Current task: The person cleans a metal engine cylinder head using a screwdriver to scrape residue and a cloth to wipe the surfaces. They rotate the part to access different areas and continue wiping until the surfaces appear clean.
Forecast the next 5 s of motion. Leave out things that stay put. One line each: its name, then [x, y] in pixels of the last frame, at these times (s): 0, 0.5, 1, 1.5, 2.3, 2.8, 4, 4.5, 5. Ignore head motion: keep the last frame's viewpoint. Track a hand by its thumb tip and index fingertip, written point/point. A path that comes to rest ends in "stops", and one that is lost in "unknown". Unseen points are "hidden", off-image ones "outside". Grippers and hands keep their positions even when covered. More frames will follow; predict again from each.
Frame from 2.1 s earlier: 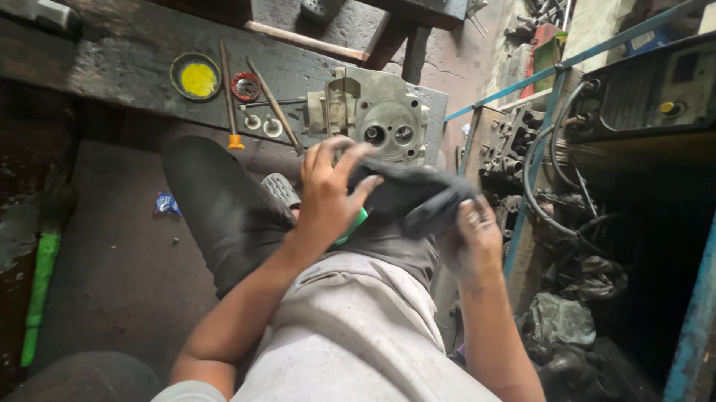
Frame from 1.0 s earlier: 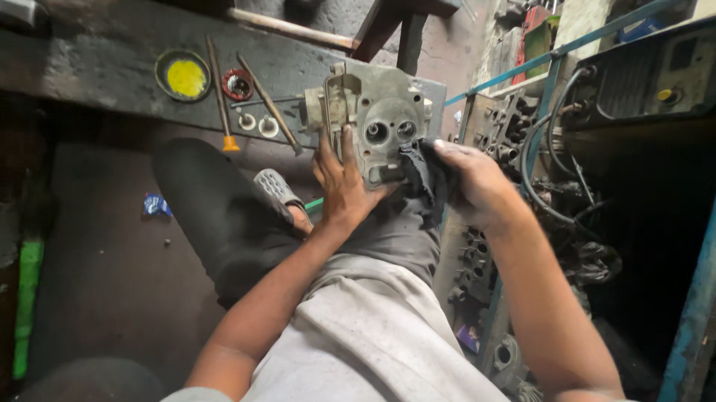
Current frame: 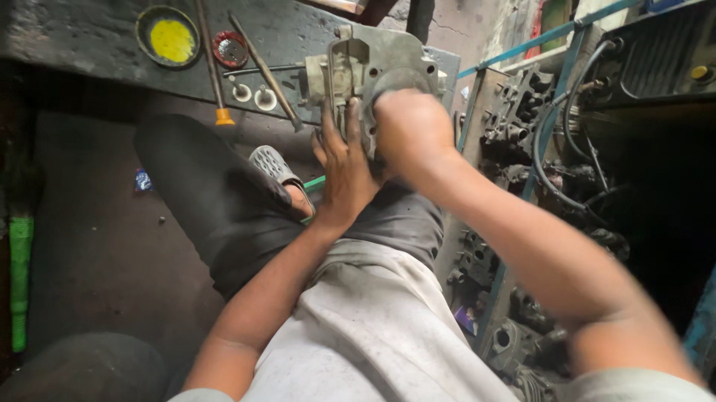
dark cloth rag: [383, 103] [391, 137] [408, 97] [392, 77] [405, 94] [403, 71] [403, 200] [416, 99] [440, 139]
metal engine cylinder head: [378, 84] [372, 83] [379, 81] [370, 72] [373, 75] [367, 67] [378, 87] stops
left hand: [402, 166]/[350, 102] [406, 163]/[350, 102] [395, 161]/[353, 100] [413, 166]/[352, 102] [401, 161]/[354, 98] [413, 161]/[357, 96] [359, 147]/[337, 124] [395, 159]/[322, 108] [400, 161]/[324, 108]
right hand: [388, 122]/[387, 118] [397, 130]/[389, 125] [392, 154]/[394, 136] [393, 133]/[390, 122] [394, 150]/[393, 134] [398, 136]/[397, 127] [433, 201]/[408, 184] [413, 121]/[419, 110] [423, 115]/[417, 117]

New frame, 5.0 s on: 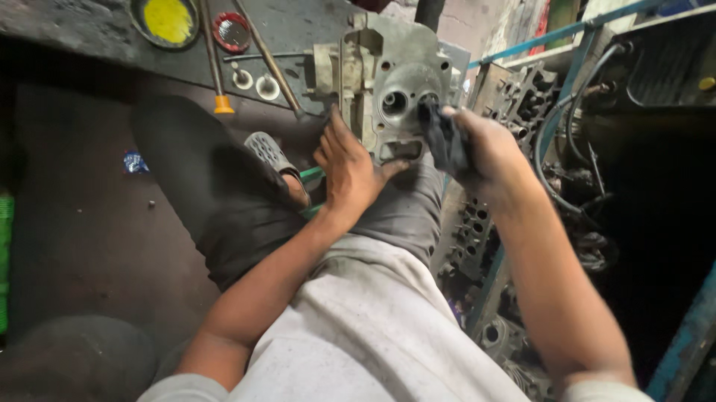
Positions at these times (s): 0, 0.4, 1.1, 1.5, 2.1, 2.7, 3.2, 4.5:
dark cloth rag: [447, 142] [432, 134] [407, 122] [393, 115] [390, 67] [415, 50] [433, 99] [424, 92]
metal engine cylinder head: [386, 85] [384, 71] [382, 69] [383, 66] [379, 76] [386, 75] stops
left hand: [404, 161]/[330, 105] [397, 158]/[330, 104] [400, 159]/[329, 103] [395, 152]/[328, 103] [388, 158]/[327, 104] [398, 157]/[332, 98] stops

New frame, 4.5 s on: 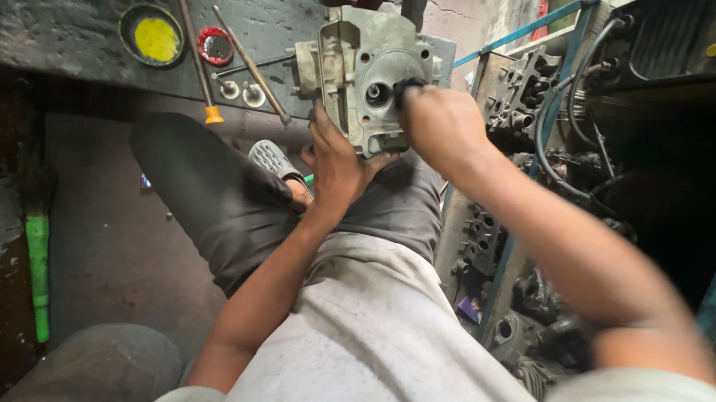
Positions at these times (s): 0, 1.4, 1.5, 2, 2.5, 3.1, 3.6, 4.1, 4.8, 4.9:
dark cloth rag: [407, 90] [348, 84] [348, 82] [355, 95] [374, 114] [365, 58] [462, 128] [478, 53] stops
metal engine cylinder head: [369, 78] [364, 76] [366, 71] [363, 74] [366, 72] [359, 63] [377, 73] [367, 80] [399, 96] [419, 117]
left hand: [393, 156]/[313, 101] [391, 159]/[313, 106] [387, 162]/[313, 106] [394, 159]/[312, 105] [389, 158]/[312, 103] [394, 153]/[308, 102] [392, 154]/[313, 93] [305, 87]/[276, 65] [324, 101]/[320, 85] [334, 133]/[327, 110]
right hand: [405, 116]/[408, 104] [399, 109]/[388, 88] [383, 119]/[378, 103] [382, 116]/[381, 106] [387, 108]/[384, 111] [381, 115]/[384, 105] [480, 113]/[475, 110] [446, 69]/[441, 70] [471, 108]/[452, 91] [498, 125]/[474, 111]

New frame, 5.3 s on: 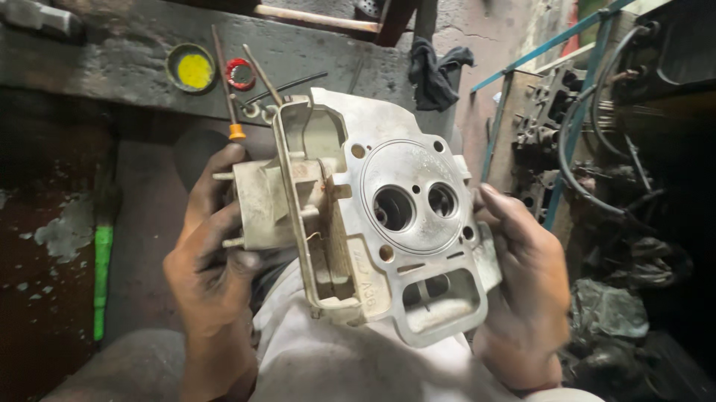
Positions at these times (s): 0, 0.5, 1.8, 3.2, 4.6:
metal engine cylinder head: [369, 212] [366, 233] [355, 240] [326, 226] [348, 88]
left hand: [260, 251]/[261, 201] [234, 269]/[250, 218] [239, 292]/[234, 257] [226, 236]/[216, 221] [288, 172]/[322, 157]
right hand: [499, 194]/[468, 194] [550, 210]/[466, 212] [508, 238]/[479, 205] [461, 253]/[453, 227] [395, 159]/[383, 136]

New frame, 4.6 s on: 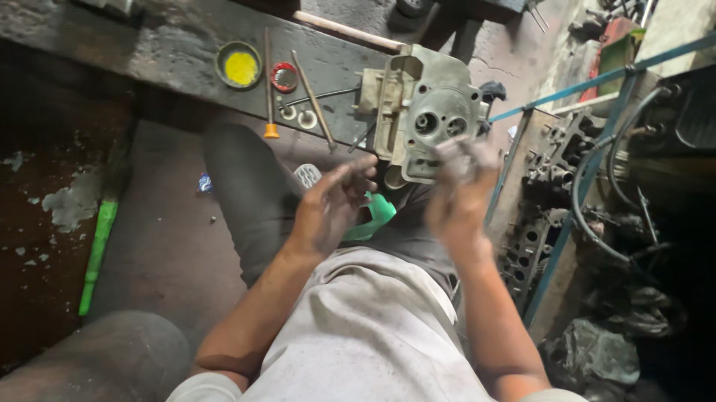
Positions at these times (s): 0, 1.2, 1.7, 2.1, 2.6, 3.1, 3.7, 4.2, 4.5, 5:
left hand: [339, 172]/[371, 162] [231, 159]/[223, 149] [230, 162]/[222, 152] [227, 161]/[218, 151] [227, 161]/[219, 150] [227, 161]/[219, 150] [229, 161]/[220, 150] stops
right hand: [443, 175]/[437, 151] [317, 86]/[287, 72] [308, 80]/[279, 66] [396, 124]/[391, 96] [419, 156]/[413, 128] [421, 153]/[421, 128] [408, 152]/[412, 123] [382, 140]/[370, 123] [292, 71]/[282, 75] [288, 64]/[299, 73]

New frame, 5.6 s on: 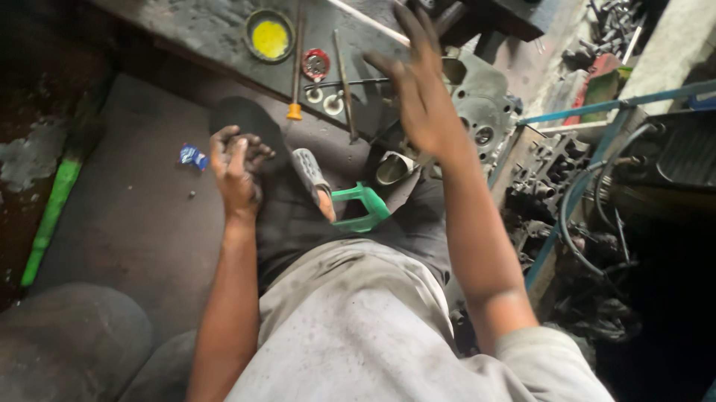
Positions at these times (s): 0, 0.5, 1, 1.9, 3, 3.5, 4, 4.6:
larger engine valve: [333, 104] [333, 104] [333, 104] [333, 104] [329, 101] [332, 45] [339, 35] [383, 78]
right hand: [400, 70]/[370, 60] [487, 177]/[477, 148] [484, 169]/[481, 141] [480, 164]/[475, 138] [325, 102]/[329, 91] [333, 59]/[339, 55] [326, 52]/[331, 7] [399, 97]/[416, 58]

